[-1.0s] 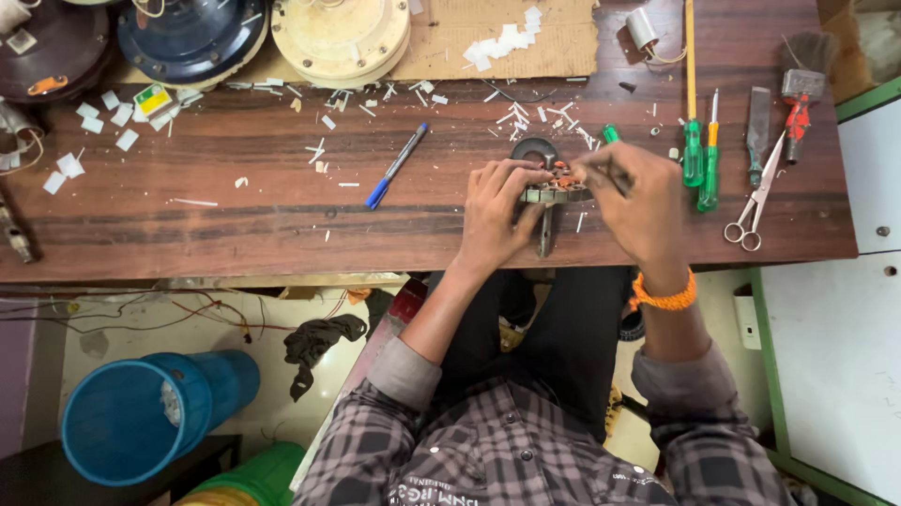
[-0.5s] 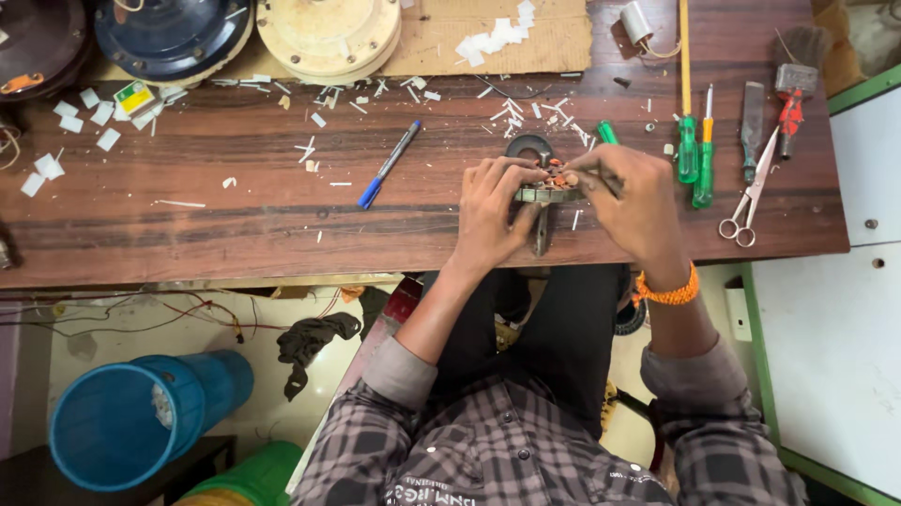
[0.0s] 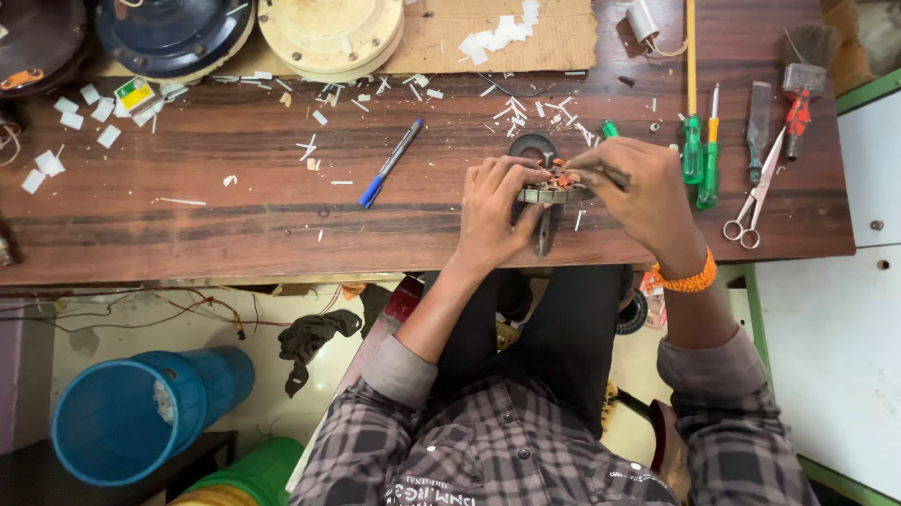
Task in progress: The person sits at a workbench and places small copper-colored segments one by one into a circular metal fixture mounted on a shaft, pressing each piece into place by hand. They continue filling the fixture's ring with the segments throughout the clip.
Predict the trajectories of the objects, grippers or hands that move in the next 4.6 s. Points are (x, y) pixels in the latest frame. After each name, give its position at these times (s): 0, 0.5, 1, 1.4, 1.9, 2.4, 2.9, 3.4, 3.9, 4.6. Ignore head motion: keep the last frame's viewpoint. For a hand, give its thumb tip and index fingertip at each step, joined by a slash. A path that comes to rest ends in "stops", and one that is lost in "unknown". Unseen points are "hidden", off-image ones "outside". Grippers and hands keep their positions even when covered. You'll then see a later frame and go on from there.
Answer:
small dark metal hand tool: (608, 173) (589, 133) (584, 155) (561, 232) (607, 248) (611, 197) (612, 182) (588, 131) (583, 185) (554, 236)
left hand: (543, 203)/(544, 173) (551, 207)/(547, 173) (547, 167)/(545, 162) (535, 176)/(548, 166) (555, 207)/(555, 172) (549, 205)/(545, 172) (548, 206)/(544, 175) (555, 197)/(541, 157) (538, 176)/(547, 165) (536, 172)/(545, 164)
right hand: (576, 170)/(574, 162) (554, 133)/(566, 124) (553, 149)/(567, 144) (535, 224)/(544, 218) (579, 235)/(584, 231) (578, 184)/(583, 175) (575, 180)/(580, 169) (563, 134)/(570, 123) (550, 182)/(560, 169) (530, 226)/(534, 221)

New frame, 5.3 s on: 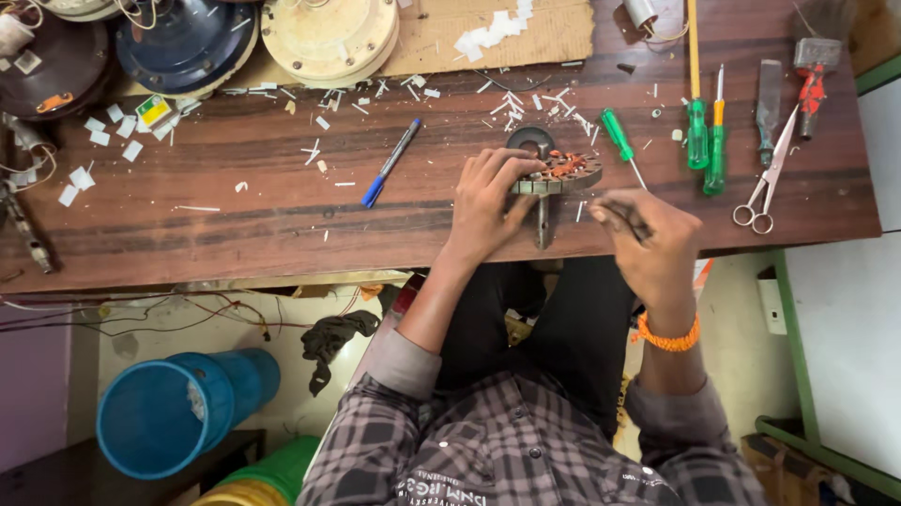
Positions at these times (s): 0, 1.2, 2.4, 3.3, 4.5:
small dark metal hand tool: (628, 216) (574, 115) (592, 180) (560, 242) (603, 197)
left hand: (534, 197)/(538, 165) (544, 184)/(531, 166) (549, 172)/(561, 159) (530, 176)/(543, 159) (541, 198)/(546, 166)
right hand: (595, 206)/(606, 198) (556, 124)/(568, 106) (557, 166)/(572, 163) (541, 231)/(542, 226) (574, 185)/(575, 176)

